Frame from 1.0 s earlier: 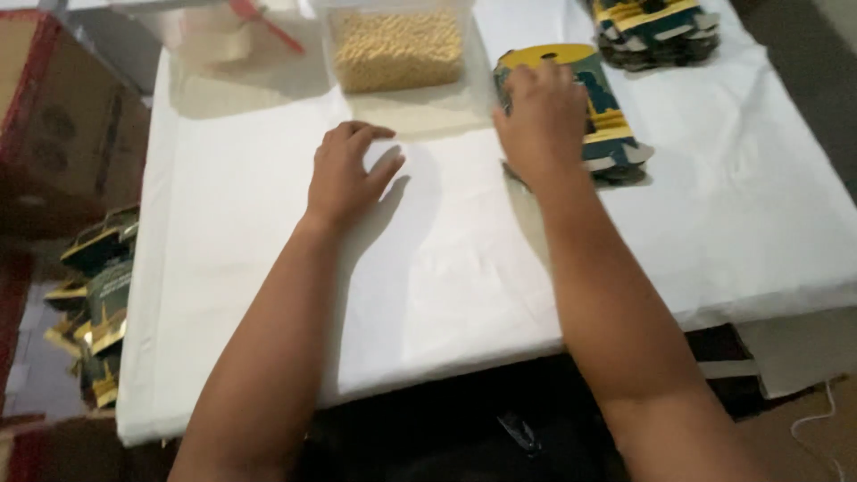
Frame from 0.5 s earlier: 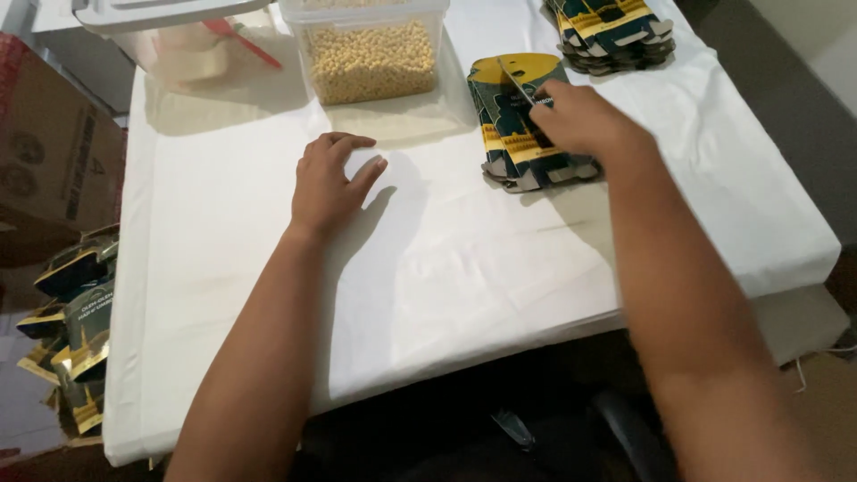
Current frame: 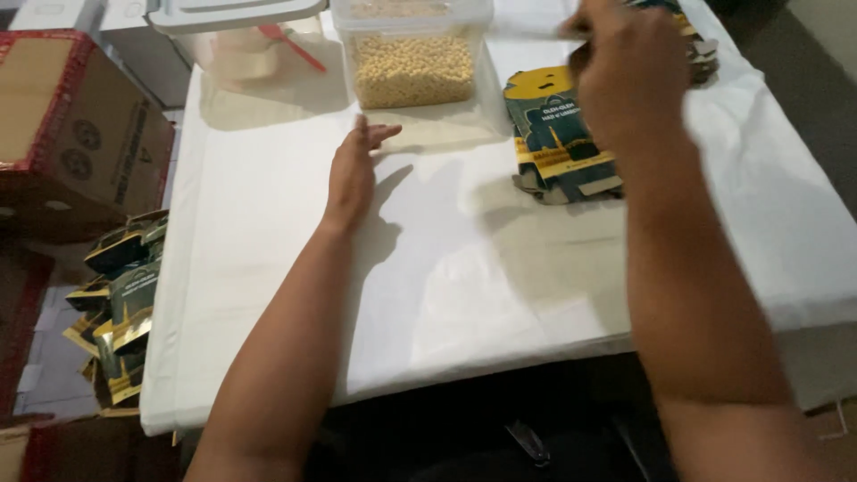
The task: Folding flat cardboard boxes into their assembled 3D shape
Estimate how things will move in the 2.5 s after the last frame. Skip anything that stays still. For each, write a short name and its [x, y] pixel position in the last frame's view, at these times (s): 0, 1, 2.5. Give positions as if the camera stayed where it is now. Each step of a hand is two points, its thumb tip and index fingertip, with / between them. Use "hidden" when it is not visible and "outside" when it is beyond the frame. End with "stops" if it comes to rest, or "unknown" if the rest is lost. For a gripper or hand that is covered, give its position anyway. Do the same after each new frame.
green and yellow printed cardboard box: [542, 29] [425, 114] [424, 138]
left hand: [356, 121]/[397, 127] [440, 182]/[367, 80] [414, 160]/[400, 136]
right hand: [588, 48]/[569, 29] [479, 146]/[452, 95] [446, 148]/[441, 127]

